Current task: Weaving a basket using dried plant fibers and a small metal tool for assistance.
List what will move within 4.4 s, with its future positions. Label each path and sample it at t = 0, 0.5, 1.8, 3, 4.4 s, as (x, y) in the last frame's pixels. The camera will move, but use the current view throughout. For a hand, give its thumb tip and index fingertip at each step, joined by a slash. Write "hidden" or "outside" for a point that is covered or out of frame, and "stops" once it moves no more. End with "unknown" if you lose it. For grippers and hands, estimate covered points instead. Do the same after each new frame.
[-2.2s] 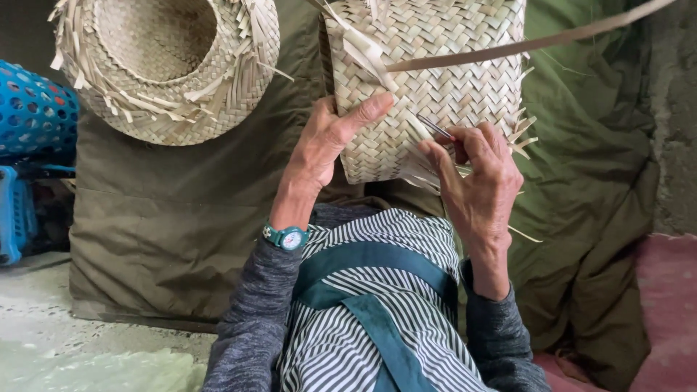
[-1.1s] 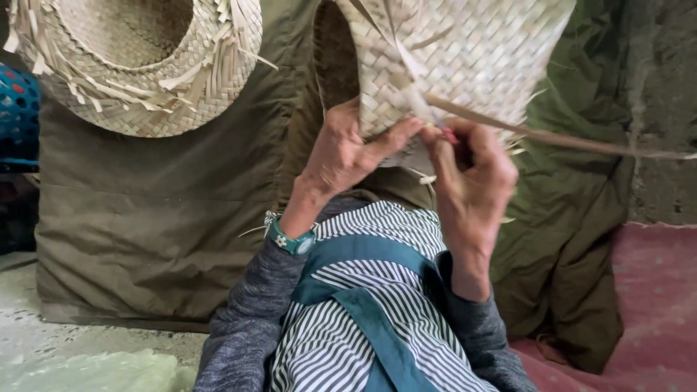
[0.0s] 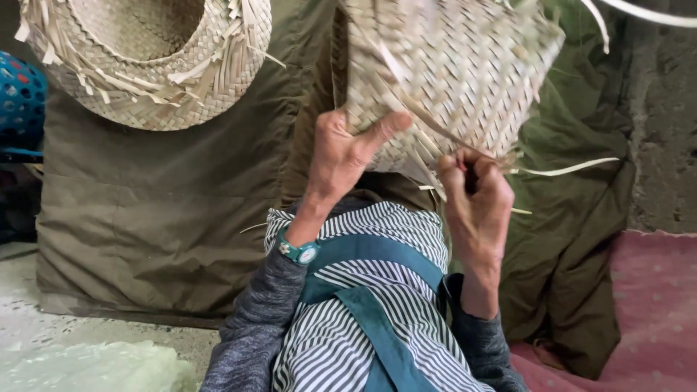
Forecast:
unfinished woven straw basket: (444, 76) (432, 86) (430, 87) (424, 86) (431, 98)
small metal tool with red handle: (457, 159) (422, 137) hidden (412, 130) (412, 128)
left hand: (408, 129)/(395, 116) (404, 120)/(385, 115) (369, 72)/(372, 68) (372, 90)/(375, 100) (390, 116)/(387, 105)
right hand: (444, 166)/(444, 167) (405, 141)/(420, 164) (461, 206)/(477, 195) (442, 176)/(424, 141) (440, 152)/(416, 130)

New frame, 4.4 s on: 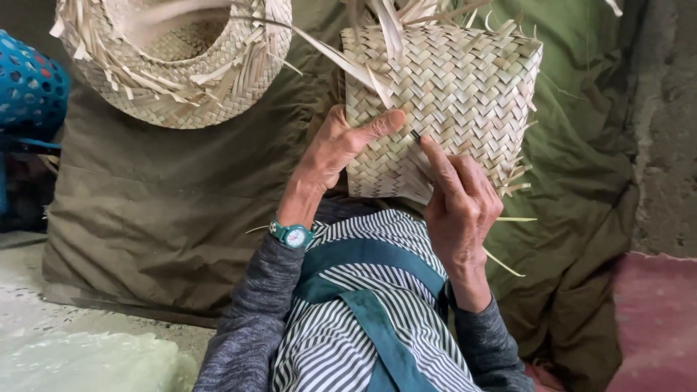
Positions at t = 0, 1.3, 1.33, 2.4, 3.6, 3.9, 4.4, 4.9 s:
unfinished woven straw basket: (438, 111) (450, 117) (450, 117) (449, 115) stops
small metal tool with red handle: (418, 138) (431, 134) (431, 135) (432, 141) (436, 143) (438, 143) (460, 132) (461, 130)
left hand: (398, 126)/(395, 116) (420, 25)/(446, 30) (417, 24)/(437, 35) (397, 80)/(371, 84) (398, 82)/(370, 80) (406, 83)/(376, 79) (409, 79)/(387, 80) (417, 94)/(405, 80)
right hand: (444, 162)/(423, 140) (444, 154)/(441, 141) (444, 154)/(442, 141) (429, 153)/(443, 149) (423, 149)/(452, 158) (420, 149)/(461, 161) (428, 150)/(467, 158) (427, 150)/(468, 154)

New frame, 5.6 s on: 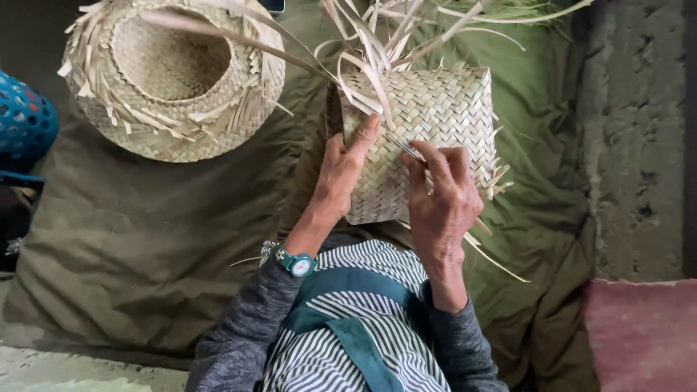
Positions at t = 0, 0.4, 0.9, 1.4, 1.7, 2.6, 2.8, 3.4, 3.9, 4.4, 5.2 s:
unfinished woven straw basket: (416, 142) (420, 143) (420, 145) (422, 148) (418, 148) (398, 137) (396, 135) (406, 145) (404, 147) (400, 150) (406, 152)
small metal tool with red handle: (405, 148) (393, 149) (410, 138) (413, 165) (411, 154) (480, 229) (494, 244) (577, 208) (393, 167) (392, 172) (386, 167)
left hand: (382, 119)/(371, 155) (387, 127)/(384, 148) (390, 128)/(388, 151) (384, 144)/(380, 160) (382, 150)/(380, 155) (365, 143)/(363, 131) (360, 139)/(354, 133) (361, 129)/(353, 160) (354, 135)/(344, 173) (372, 160)/(365, 168) (380, 170)/(374, 159)
right hand: (409, 156)/(414, 143) (414, 157)/(410, 150) (424, 154)/(423, 151) (408, 177)/(426, 190) (401, 165)/(417, 179) (442, 230)/(446, 233) (474, 256)/(473, 254) (566, 234)/(573, 200) (418, 204)/(404, 174) (418, 213)/(399, 182) (398, 185)/(390, 174)

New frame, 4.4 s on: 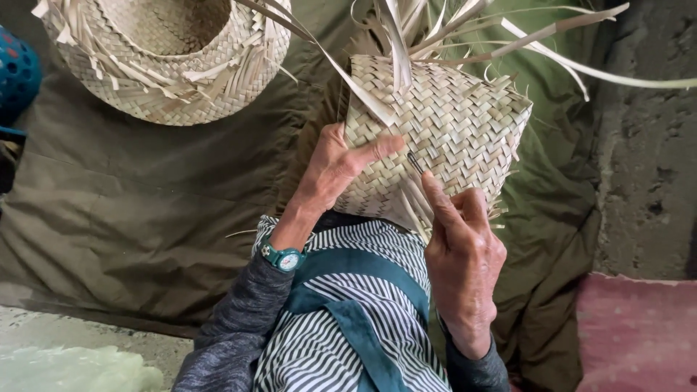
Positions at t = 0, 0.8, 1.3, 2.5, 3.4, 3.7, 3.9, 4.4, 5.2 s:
unfinished woven straw basket: (430, 142) (435, 144) (452, 144) (445, 149) (446, 146) (440, 152) (432, 132) (459, 138) (449, 140)
small metal tool with red handle: (417, 164) (413, 158) (429, 157) (417, 172) (424, 166) (419, 168) (424, 169) (433, 165) (447, 158)
left hand: (398, 149)/(388, 156) (404, 160)/(397, 146) (427, 141)/(381, 100) (410, 125)/(389, 87) (411, 137)/(383, 123) (401, 110)/(381, 124) (367, 72)/(356, 90) (403, 95)/(386, 94) (420, 114)/(406, 127)
right hand: (437, 211)/(425, 177) (423, 180)/(417, 167) (436, 174)/(431, 163) (429, 195)/(429, 175) (429, 186)/(429, 173) (426, 184)/(424, 172) (438, 192)/(436, 180) (477, 193)/(475, 175) (468, 179)/(460, 166)

